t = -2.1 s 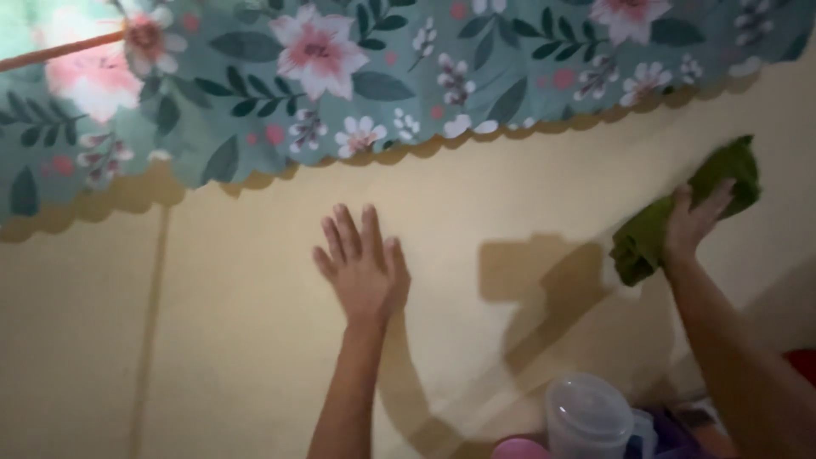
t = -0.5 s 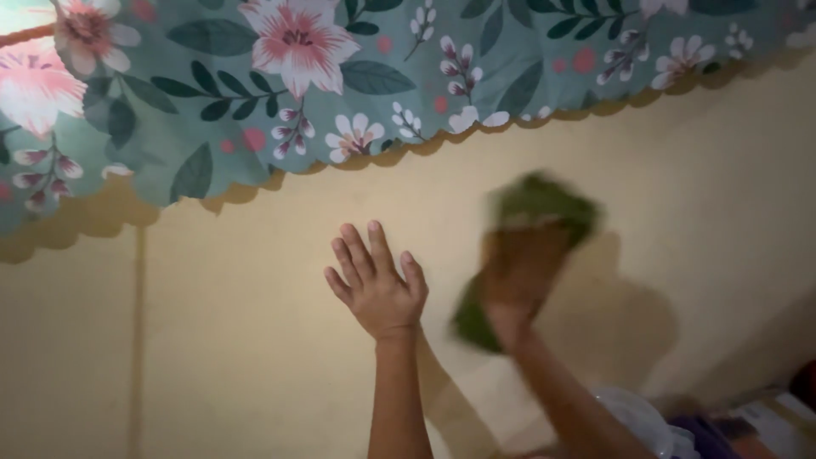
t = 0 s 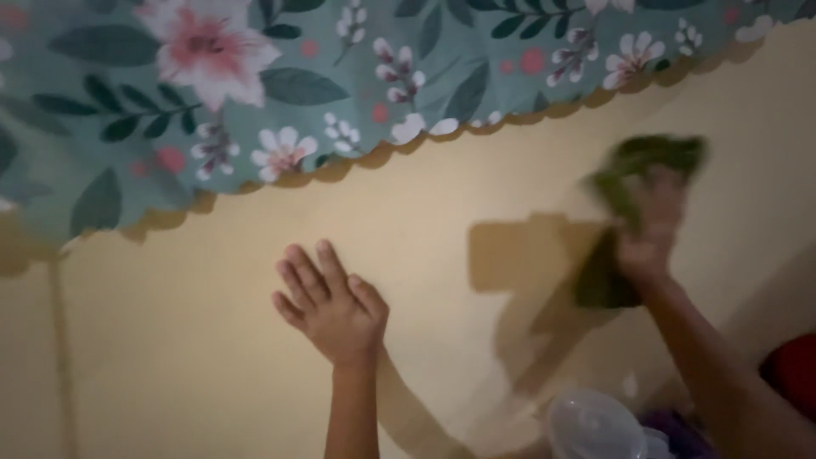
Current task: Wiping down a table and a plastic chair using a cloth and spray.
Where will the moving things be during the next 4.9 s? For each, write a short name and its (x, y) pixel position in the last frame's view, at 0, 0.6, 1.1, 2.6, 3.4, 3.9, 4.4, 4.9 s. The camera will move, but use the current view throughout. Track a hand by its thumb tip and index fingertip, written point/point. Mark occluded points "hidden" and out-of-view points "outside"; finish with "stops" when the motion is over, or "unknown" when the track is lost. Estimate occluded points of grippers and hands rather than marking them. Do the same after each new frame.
green cloth: (634, 217) (619, 250) (466, 289) (545, 267) (469, 219) (153, 357) (420, 214) (683, 200)
left hand: (351, 275)/(317, 241) (346, 279)/(312, 245) (346, 281)/(315, 245) (332, 295)/(300, 259) (370, 309)/(361, 289) (397, 334)/(394, 309) (382, 337)/(381, 314) (385, 338)/(387, 315)
right hand: (617, 212)/(625, 182) (639, 247)/(676, 232) (467, 310)/(441, 277) (547, 271)/(551, 250) (463, 217)/(446, 177) (176, 395)/(95, 392) (421, 220)/(394, 185) (682, 194)/(709, 169)

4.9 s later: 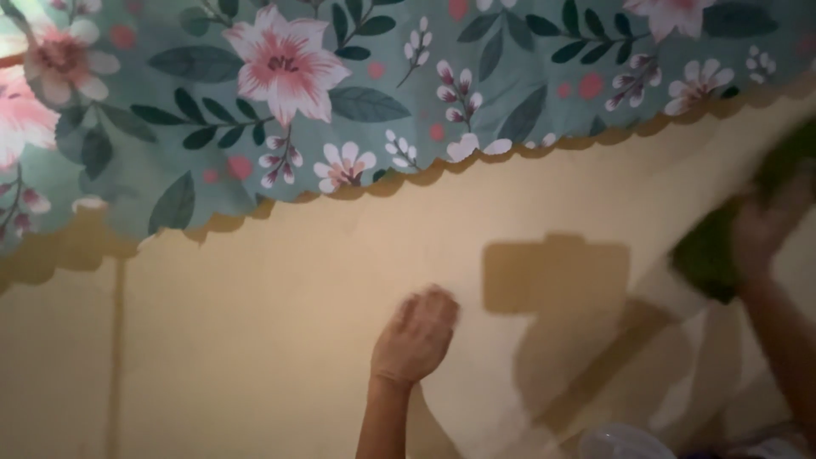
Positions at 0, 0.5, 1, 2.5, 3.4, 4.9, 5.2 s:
green cloth: (752, 214) (377, 271) (264, 344) (311, 292) (703, 185) (750, 275) (548, 329)
left hand: (447, 325)/(452, 303) (466, 345)/(478, 329) (458, 324)/(459, 313) (455, 339)/(463, 320) (452, 329)/(457, 317) (435, 319)/(435, 285) (440, 322)/(438, 287)
right hand: (751, 209)/(783, 184) (383, 312)/(326, 299) (287, 376)/(226, 375) (314, 348)/(264, 338) (705, 177)/(708, 159) (749, 256)/(787, 253) (533, 328)/(566, 306)

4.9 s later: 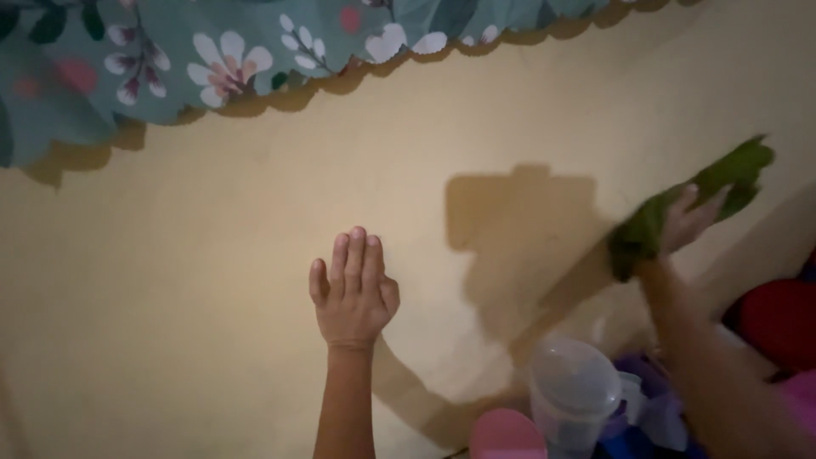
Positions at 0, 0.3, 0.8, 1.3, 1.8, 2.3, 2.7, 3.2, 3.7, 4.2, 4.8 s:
green cloth: (689, 204) (496, 269) (523, 268) (692, 240) (462, 286) (492, 299) (662, 240) (549, 279) (551, 109) (480, 164) (168, 325)
left hand: (374, 271)/(370, 234) (379, 273)/(374, 235) (376, 274)/(375, 236) (375, 269)/(371, 232) (374, 272)/(372, 234) (370, 274)/(369, 236) (372, 274)/(369, 234) (380, 275)/(372, 236) (359, 271)/(355, 233) (367, 281)/(359, 245) outside
right hand: (690, 185)/(725, 181) (481, 269)/(514, 246) (525, 286)/(511, 263) (675, 215)/(715, 206) (431, 295)/(462, 269) (494, 316)/(480, 304) (631, 259)/(655, 230) (485, 249)/(520, 230) (545, 133)/(530, 83) (451, 161)/(461, 113) (170, 358)/(78, 348)

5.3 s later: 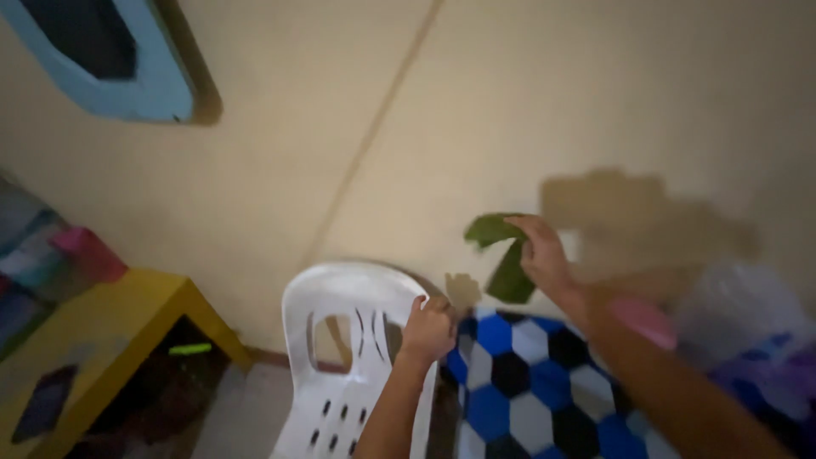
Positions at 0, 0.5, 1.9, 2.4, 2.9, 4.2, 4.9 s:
green cloth: (507, 252) (494, 446) (503, 398) (420, 267) (392, 267) (366, 266) (447, 299)
left hand: (458, 324)/(449, 316) (456, 397)/(451, 375) unknown
right hand: (525, 243)/(504, 225) outside/(470, 423) (496, 430)/(494, 416) (417, 280)/(422, 250) (345, 272)/(345, 248) (335, 282)/(320, 253) (462, 294)/(465, 281)

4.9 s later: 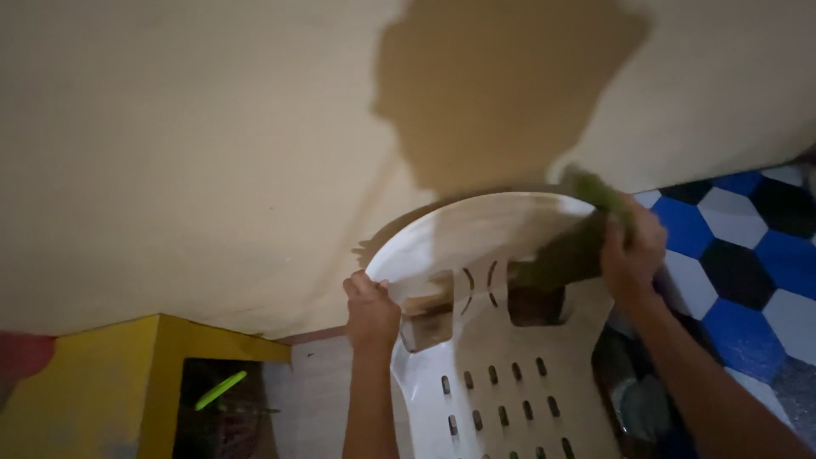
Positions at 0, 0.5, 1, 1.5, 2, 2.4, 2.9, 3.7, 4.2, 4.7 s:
green cloth: (580, 236) (393, 258) (531, 231) (550, 237) (431, 249) (495, 238) (606, 309) (497, 295) (398, 260) (420, 306)
left hand: (382, 281)/(369, 278) (395, 304)/(375, 292) (377, 290)/(359, 289) (382, 291)/(361, 289) (386, 296)/(362, 286) (376, 300)/(353, 296) (377, 297)/(354, 293) (419, 312)/(357, 291) (344, 306)/(354, 298) (360, 390)/(365, 388)
right hand: (603, 220)/(601, 200) (368, 308)/(346, 280) (547, 227)/(529, 192) (575, 234)/(567, 203) (404, 282)/(366, 254) (497, 255)/(445, 229) (613, 308)/(617, 266) (501, 329)/(480, 314) (404, 303)/(380, 278) (449, 326)/(412, 319)

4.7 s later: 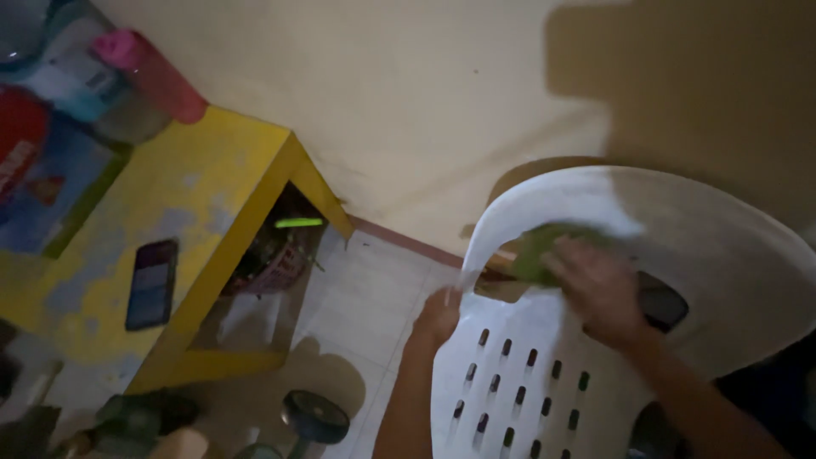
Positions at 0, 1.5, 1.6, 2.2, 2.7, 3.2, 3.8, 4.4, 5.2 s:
green cloth: (558, 252) hidden hidden (470, 345) (531, 306) (568, 324) (485, 434) (548, 385) (519, 421)
left hand: (457, 287)/(456, 293) (461, 225)/(459, 217) (463, 226)/(460, 216) (465, 227)/(460, 212) (464, 232)/(461, 222) (470, 232)/(466, 220) (465, 244)/(459, 233) (468, 244)/(463, 234) (491, 350)/(499, 339)

